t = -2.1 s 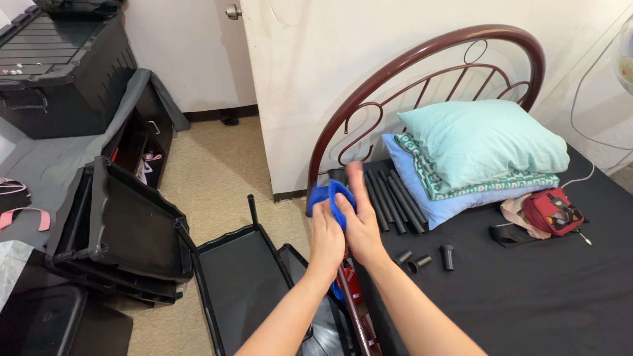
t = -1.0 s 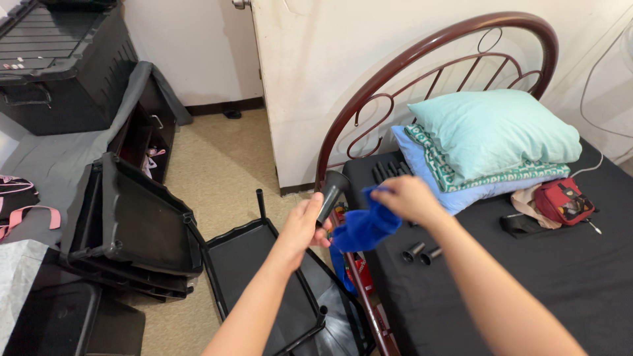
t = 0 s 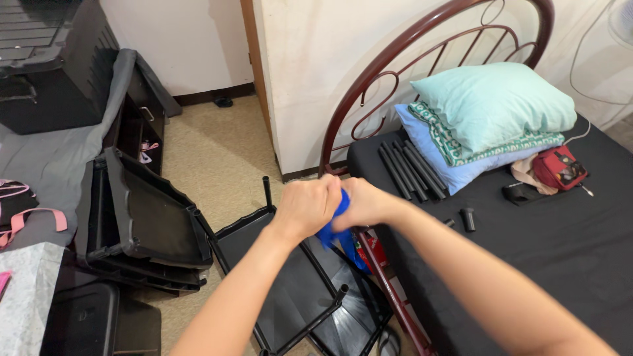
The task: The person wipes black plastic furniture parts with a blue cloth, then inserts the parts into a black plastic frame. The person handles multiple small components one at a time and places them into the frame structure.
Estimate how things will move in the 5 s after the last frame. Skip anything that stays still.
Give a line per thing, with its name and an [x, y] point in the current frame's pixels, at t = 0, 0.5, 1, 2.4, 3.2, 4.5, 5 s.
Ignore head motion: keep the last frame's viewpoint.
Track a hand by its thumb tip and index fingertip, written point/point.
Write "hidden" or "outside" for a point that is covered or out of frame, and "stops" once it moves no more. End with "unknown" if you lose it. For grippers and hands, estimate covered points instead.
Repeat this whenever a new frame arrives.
blue cloth: [334, 218] [341, 206] [379, 205] [383, 160] [355, 187] [357, 192] [377, 200]
left hand: [340, 182]/[332, 190] [345, 172]/[336, 189] [379, 165]/[366, 185] [346, 144]/[343, 178] [356, 151]/[345, 181] [348, 146]/[341, 177] [367, 155]/[350, 182]
right hand: [335, 229]/[331, 213] [341, 219]/[336, 200] [375, 218]/[366, 195] [383, 205]/[370, 165] [352, 202]/[360, 175] [344, 220]/[360, 157] [354, 207]/[349, 188]

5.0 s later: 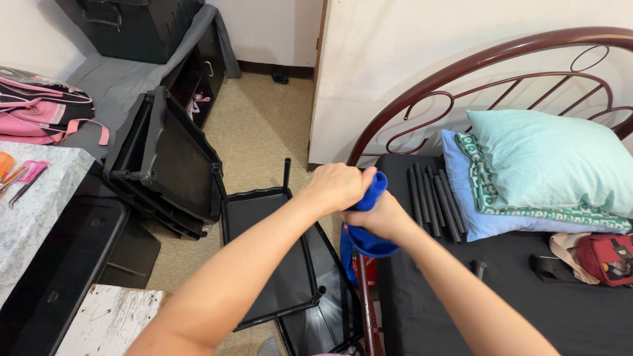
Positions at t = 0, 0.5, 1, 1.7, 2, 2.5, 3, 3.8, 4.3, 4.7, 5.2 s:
blue cloth: [370, 220] [338, 233] [369, 183] [343, 238] [342, 201] [372, 226] [384, 195] [356, 191] [359, 189] [385, 189] [405, 200]
short black flared plastic foot: hidden [321, 190] [333, 198] [345, 204] [351, 207] [362, 213] [350, 179] [364, 193] [369, 193] [372, 182] [331, 169]
left hand: [374, 171]/[350, 193] [320, 157]/[310, 177] [323, 168]/[317, 197] [369, 190]/[350, 194] [352, 167]/[339, 188] [374, 167]/[366, 187] [350, 180]/[346, 192] [353, 191]/[365, 208] [348, 184]/[362, 211] [396, 199]/[389, 162] [325, 134]/[320, 135]
right hand: [344, 218]/[346, 198] [360, 255]/[335, 229] [378, 196]/[381, 184] [350, 233]/[336, 205] [336, 214]/[352, 189] [365, 203]/[356, 203] [414, 197]/[387, 187] [369, 182]/[365, 176] [372, 183]/[369, 180] [369, 194]/[382, 169] [405, 183]/[405, 175]

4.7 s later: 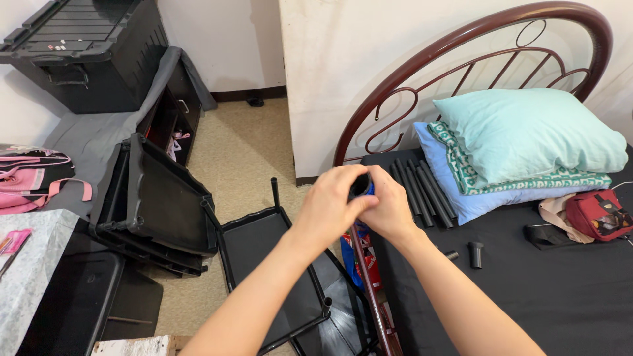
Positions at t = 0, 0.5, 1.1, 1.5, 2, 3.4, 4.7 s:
blue cloth: [367, 190] [388, 197] [339, 211] [337, 204] [416, 256] [423, 254] [399, 255]
short black flared plastic foot: [359, 184] [318, 179] [330, 193] [337, 201] [344, 209] [428, 225] [428, 225]
short black flared plastic foot: [426, 248] [426, 248] [426, 248] [426, 248] [426, 248] [426, 248] [386, 206]
left hand: [375, 199]/[363, 164] [299, 149]/[297, 150] [326, 180]/[323, 191] [329, 178]/[326, 185] [332, 184]/[333, 198] [374, 224]/[361, 232] [382, 212]/[380, 213]
right hand: [353, 197]/[361, 172] [384, 181]/[384, 173] [332, 217]/[335, 201] [338, 218]/[344, 195] [408, 260]/[412, 250] [429, 237]/[433, 239] [392, 239]/[389, 199]

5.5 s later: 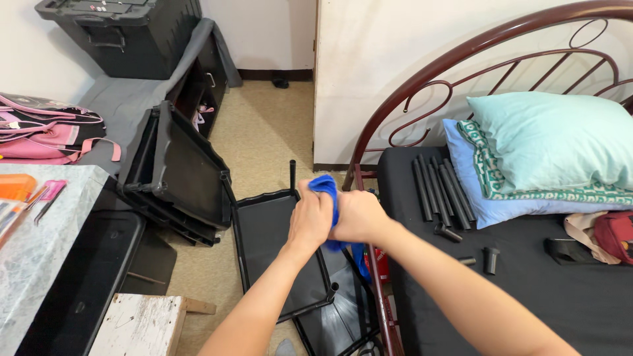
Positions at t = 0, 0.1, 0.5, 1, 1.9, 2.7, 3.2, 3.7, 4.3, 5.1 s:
blue cloth: [328, 203] [349, 223] [346, 177] [399, 196] [343, 228] [394, 202] [373, 202] [352, 227] [360, 206] [338, 212]
short black flared plastic foot: [339, 197] [327, 196] [325, 192] [323, 187] hidden [317, 173] [336, 190] [333, 165] [335, 178] [332, 161]
left hand: [323, 190]/[313, 186] [334, 195]/[325, 185] [335, 177]/[328, 169] [300, 156]/[302, 172] [334, 180]/[333, 180] [301, 169]/[316, 176] [350, 191]/[346, 188] [347, 172]/[346, 172] [329, 166]/[344, 172] [341, 148]/[342, 160]
right hand: [333, 232]/[338, 211] [339, 242]/[338, 230] [323, 220]/[341, 196] [398, 194]/[404, 181] [333, 228]/[331, 211] [393, 193]/[393, 191] [370, 188]/[372, 179] [370, 220]/[373, 214] [347, 230]/[350, 204] [356, 192]/[330, 191]

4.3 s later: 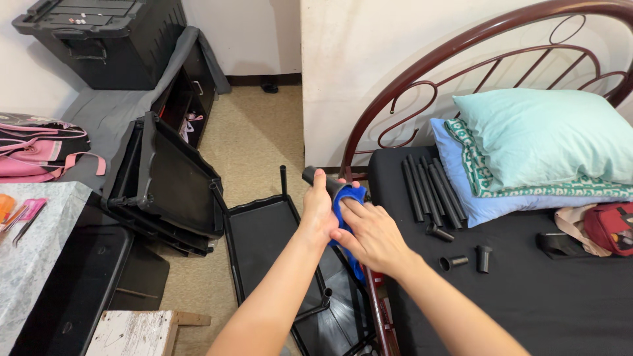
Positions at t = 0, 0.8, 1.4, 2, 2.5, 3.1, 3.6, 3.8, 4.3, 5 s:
blue cloth: [348, 210] [324, 218] [340, 215] [340, 246] [332, 258] [383, 236] [336, 239] [332, 233] [336, 240] [396, 210]
short black flared plastic foot: [322, 182] [316, 165] [315, 173] [325, 175] [326, 174] [315, 176] [325, 184] [322, 178] [325, 183] [320, 182]
left hand: [316, 169]/[333, 175] [328, 151]/[329, 163] [320, 153]/[326, 169] [329, 145]/[328, 160] [327, 144]/[326, 159] [298, 157]/[315, 160] [326, 167]/[330, 176] [326, 163]/[329, 171] [330, 166]/[333, 179] [316, 164]/[327, 171]
right hand: [335, 234]/[338, 207] [341, 197]/[317, 196] [332, 190]/[326, 192] [359, 220]/[318, 205] [341, 189]/[338, 229] [394, 204]/[385, 205] [351, 234]/[339, 207] [336, 234]/[329, 209] [343, 224]/[339, 210] [339, 223]/[346, 197]

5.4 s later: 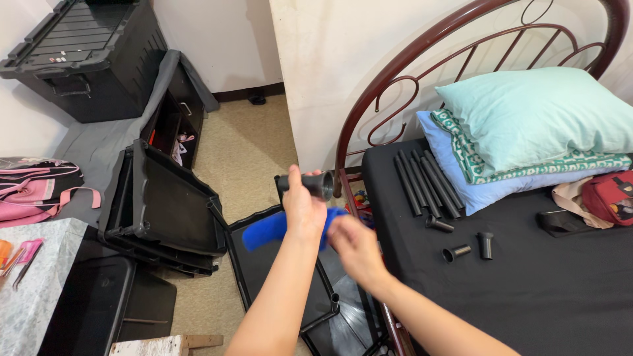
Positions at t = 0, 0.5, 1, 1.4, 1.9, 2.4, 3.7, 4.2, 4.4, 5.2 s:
blue cloth: [282, 227] [384, 212] [353, 219] [349, 215] [377, 218] [369, 263] [444, 258] [444, 258] [444, 258] [423, 265]
short black flared plastic foot: [439, 224] [439, 224] [439, 224] [439, 224] [439, 224] [439, 224] [439, 224] [426, 209] [428, 218] [459, 216]
short black flared plastic foot: [307, 184] [324, 185] [322, 185] [318, 191] [350, 190] [360, 191] [390, 239] [398, 213] stops
short black flared plastic foot: [457, 253] [457, 253] [457, 253] [457, 253] [457, 253] [457, 253] [457, 253] [451, 242] [448, 236] [435, 212]
left hand: [297, 166]/[303, 170] [309, 169]/[337, 173] [318, 171]/[324, 176] [314, 175]/[316, 178] [347, 176]/[343, 174] [369, 170]/[360, 165] [391, 231]/[376, 226] [401, 238]/[389, 225] [397, 239]/[386, 226] [434, 224]/[424, 203]
right hand: [330, 227]/[326, 223] [342, 221]/[333, 190] [361, 171]/[346, 159] [372, 191]/[371, 178] [378, 189]/[378, 175] [382, 181]/[369, 185] [453, 253]/[452, 253] [430, 226]/[432, 211] [433, 234]/[437, 222] [420, 232]/[419, 223]

